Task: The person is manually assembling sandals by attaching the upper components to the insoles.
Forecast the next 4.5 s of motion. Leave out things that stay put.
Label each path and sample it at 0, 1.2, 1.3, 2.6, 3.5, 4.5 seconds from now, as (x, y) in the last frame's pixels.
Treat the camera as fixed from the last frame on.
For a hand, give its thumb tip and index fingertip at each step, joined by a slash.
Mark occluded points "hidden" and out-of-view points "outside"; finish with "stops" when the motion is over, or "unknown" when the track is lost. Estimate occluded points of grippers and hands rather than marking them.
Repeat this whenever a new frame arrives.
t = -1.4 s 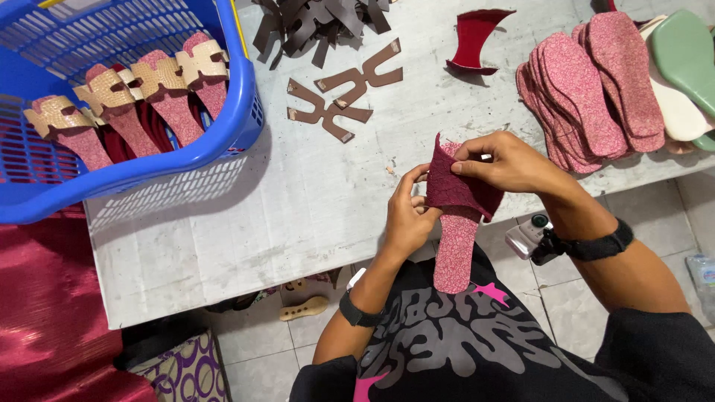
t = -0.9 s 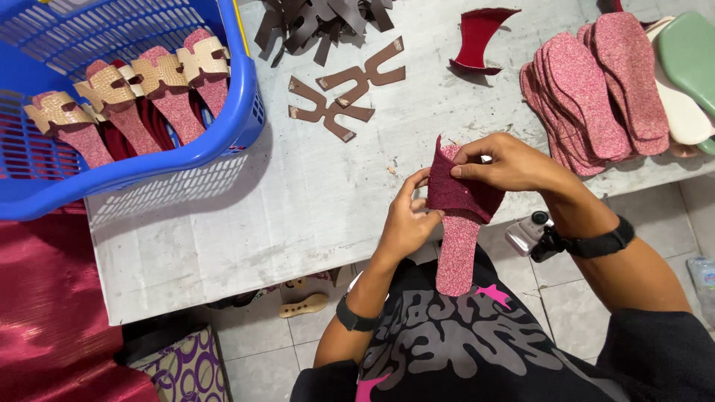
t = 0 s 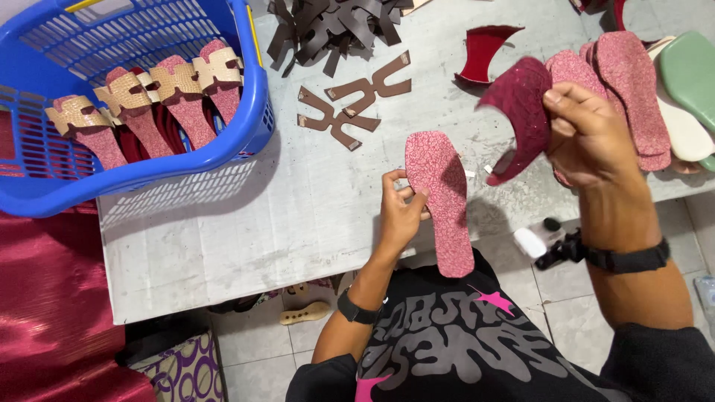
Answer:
pink speckled insole: (445, 202) (451, 209) (456, 218) (440, 220) (428, 221) (426, 223)
maroon lace sandal upper: (523, 109) (461, 183) (473, 192) (446, 194) (438, 195) (428, 195)
left hand: (427, 189)/(415, 176) (430, 194)/(434, 194) (439, 198)/(440, 202) (418, 180)/(410, 158) (405, 175)/(408, 166) (409, 167)/(403, 170)
right hand: (545, 102)/(543, 104) (518, 170)/(527, 169) (520, 152)/(525, 136) (458, 159)/(451, 162) (432, 160)/(430, 159) (422, 160)/(420, 155)

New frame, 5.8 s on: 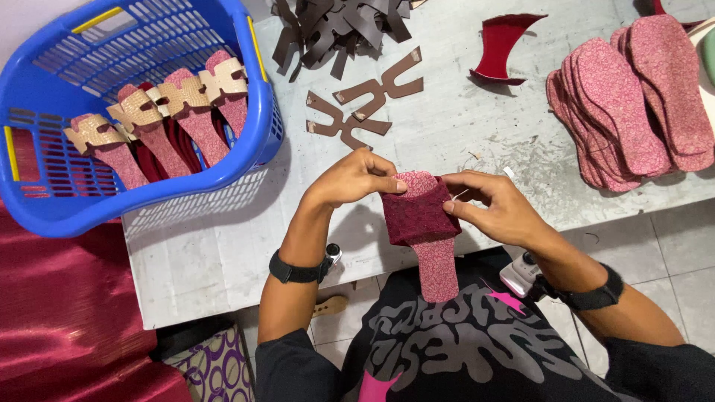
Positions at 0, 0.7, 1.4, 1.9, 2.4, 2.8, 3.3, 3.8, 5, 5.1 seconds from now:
pink speckled insole: (430, 238) (433, 246) (449, 247) (457, 250) (457, 245) (460, 241) (462, 229) (451, 211) (434, 224) (435, 222)
maroon lace sandal upper: (420, 214) (425, 222) (446, 223) (455, 225) (455, 218) (460, 212) (469, 200) (475, 176) (455, 193) (455, 191)
left hand: (404, 187)/(396, 194) (408, 195)/(414, 189) (431, 197)/(424, 188) (440, 197)/(445, 174) (441, 189)/(433, 184) (445, 185)/(437, 177) (460, 146)/(434, 138) (443, 201)/(446, 185) (429, 210)/(406, 229) (428, 211)/(408, 230)
right hand: (447, 207)/(438, 185) (453, 177)/(441, 193) (463, 197)/(472, 194) (469, 204)/(471, 201) (470, 197)/(476, 191) (464, 196)/(467, 193) (480, 180)/(495, 169) (490, 160)/(470, 155) (469, 178)/(452, 171) (472, 177)/(454, 170)

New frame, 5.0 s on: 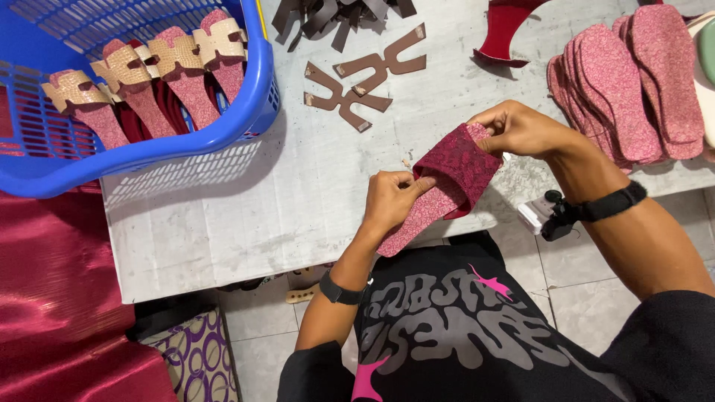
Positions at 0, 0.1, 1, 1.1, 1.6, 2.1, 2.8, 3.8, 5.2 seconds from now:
pink speckled insole: (438, 194) (438, 193) (442, 207) (441, 206) (439, 213) (443, 216) (498, 186) (546, 130) (588, 69)
maroon lace sandal upper: (460, 163) (460, 162) (461, 177) (460, 176) (455, 184) (462, 185) (521, 154) (557, 95) (555, 56)
left hand: (434, 179)/(409, 198) (432, 180)/(411, 200) (456, 214)/(466, 216) (456, 215)/(466, 214) (457, 225)/(461, 210) (452, 216)/(454, 211) (492, 184)/(497, 189) (537, 125)/(537, 115) (489, 67)/(503, 54)
right hand: (475, 149)/(459, 142) (479, 148)/(460, 141) (471, 159)/(453, 155) (469, 161)/(453, 157) (464, 167)/(447, 162) (471, 169)/(456, 167) (539, 131)/(522, 134) (570, 70)/(545, 63) (598, 61)/(596, 58)

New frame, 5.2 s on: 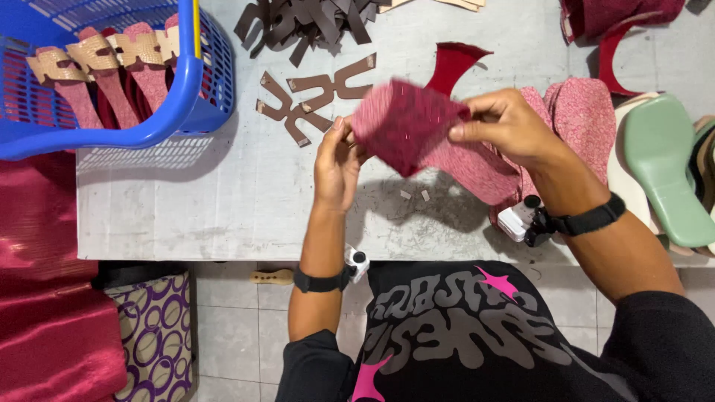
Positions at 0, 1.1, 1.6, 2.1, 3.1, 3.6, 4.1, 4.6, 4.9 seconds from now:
pink speckled insole: (438, 143) (419, 181) (294, 182) (178, 206) (5, 92) (105, 60) (149, 74) (144, 77) (144, 85)
maroon lace sandal upper: (409, 125) (385, 175) (258, 176) (151, 191) outside (86, 22) (137, 44) (133, 46) (129, 55)
left hand: (337, 127)/(361, 115) (349, 164)/(357, 155) (218, 167)/(227, 162) (121, 171)/(131, 165) outside outside outside/(4, 97) outside/(5, 99) (9, 126)/(23, 116)
right hand: (454, 136)/(453, 132) (423, 160)/(437, 160) (292, 163)/(317, 165) (143, 138)/(148, 134) outside outside (137, 16)/(139, 16) (125, 11)/(137, 12) outside

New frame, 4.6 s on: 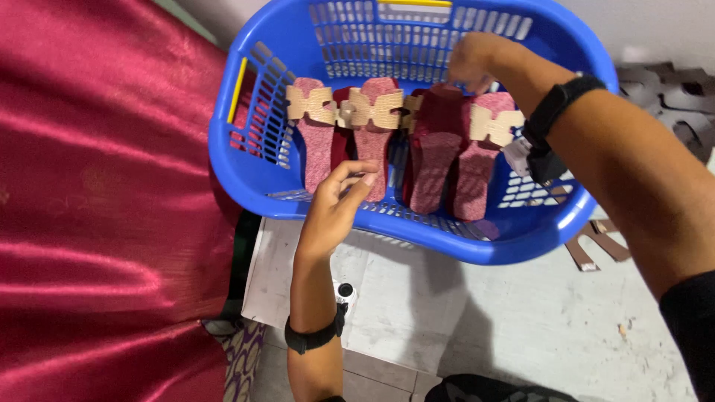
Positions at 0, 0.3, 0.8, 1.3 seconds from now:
left hand: (372, 179)/(378, 170) (392, 213)/(398, 200) (530, 320)/(538, 309) (671, 386)/(659, 377)
right hand: (455, 78)/(460, 80) (464, 37)/(459, 34) outside outside

